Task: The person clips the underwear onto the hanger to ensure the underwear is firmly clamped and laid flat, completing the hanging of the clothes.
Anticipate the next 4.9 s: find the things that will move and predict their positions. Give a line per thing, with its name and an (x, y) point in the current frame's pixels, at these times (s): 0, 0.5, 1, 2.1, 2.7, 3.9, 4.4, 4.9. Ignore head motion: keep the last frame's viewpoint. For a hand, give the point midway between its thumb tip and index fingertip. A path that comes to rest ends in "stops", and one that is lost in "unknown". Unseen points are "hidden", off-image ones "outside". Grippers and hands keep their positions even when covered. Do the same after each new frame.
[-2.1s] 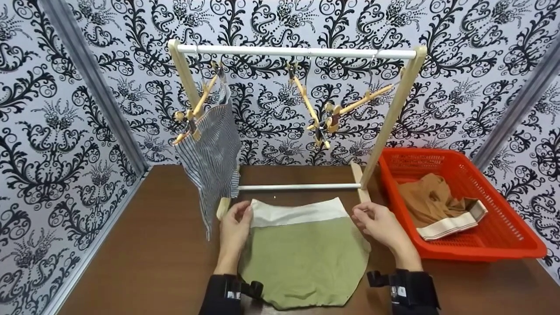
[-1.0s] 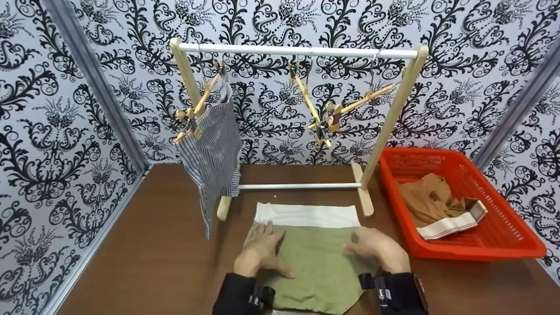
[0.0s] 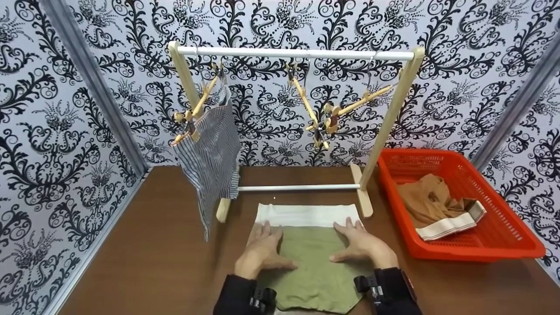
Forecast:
wooden clip hanger: (307, 107) (307, 107) (307, 107) (309, 106) (301, 103) (290, 170) (303, 187) (311, 178)
left hand: (291, 248) (295, 260) (291, 211) (306, 96) (304, 88) (286, 155) (301, 179) (262, 177)
right hand: (334, 244) (330, 224) (334, 179) (321, 140) (310, 139) (317, 210) (353, 201) (372, 187)

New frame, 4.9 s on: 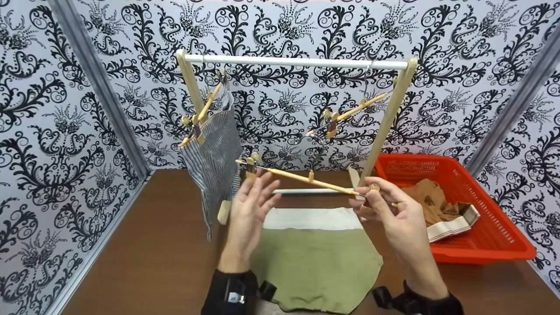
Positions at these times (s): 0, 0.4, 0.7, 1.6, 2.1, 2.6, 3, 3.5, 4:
wooden clip hanger: (311, 181) (314, 195) (313, 195) (316, 194) (316, 187) (315, 185) (310, 187) (313, 193) (312, 197)
left hand: (263, 179) (251, 180) (251, 184) (256, 187) (258, 185) (254, 185) (259, 190) (270, 201) (271, 203)
right hand: (368, 189) (372, 190) (370, 192) (372, 190) (369, 193) (368, 191) (358, 195) (357, 202) (353, 205)

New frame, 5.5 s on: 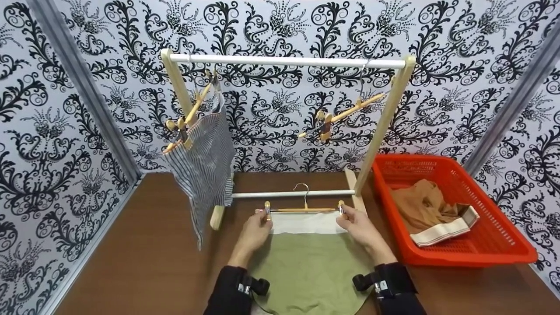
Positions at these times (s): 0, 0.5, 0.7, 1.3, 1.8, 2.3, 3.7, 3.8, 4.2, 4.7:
left hand: (271, 219) (272, 220) (272, 220) (262, 213) (258, 215) (258, 218) (262, 220) (263, 220) (265, 218) (260, 217)
right hand: (342, 215) (340, 216) (340, 217) (335, 210) (294, 211) (273, 214) (271, 215) (269, 216) (265, 209) (267, 205)

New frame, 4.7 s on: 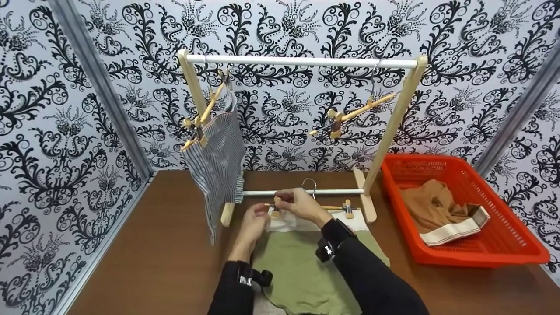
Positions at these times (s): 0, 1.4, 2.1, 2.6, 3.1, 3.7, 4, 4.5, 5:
right hand: (277, 203) (282, 197) (280, 202) (277, 206) (277, 207) (282, 204) (299, 197) (339, 198) (357, 210)

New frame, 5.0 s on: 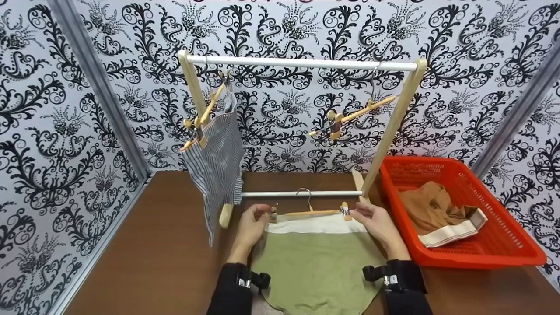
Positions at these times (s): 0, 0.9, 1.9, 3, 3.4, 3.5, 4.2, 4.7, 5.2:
green underwear with white waistband: (314, 262) (314, 262) (327, 264) stops
left hand: (270, 214) (307, 217) (337, 218) (344, 223) (348, 216) (348, 216) (348, 220) (354, 210) (355, 203)
right hand: (356, 211) (352, 216) (359, 231) (355, 231) (350, 229) (350, 228) (355, 217) (357, 211) (356, 211)

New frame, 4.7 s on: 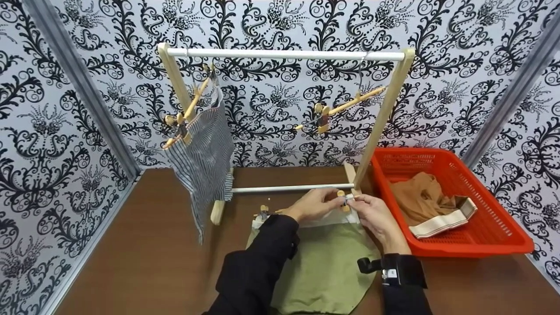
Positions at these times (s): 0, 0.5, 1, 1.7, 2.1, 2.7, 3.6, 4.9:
left hand: (345, 203) (346, 196) (345, 194) (341, 187) (341, 186) (342, 191) (342, 192) (307, 212)

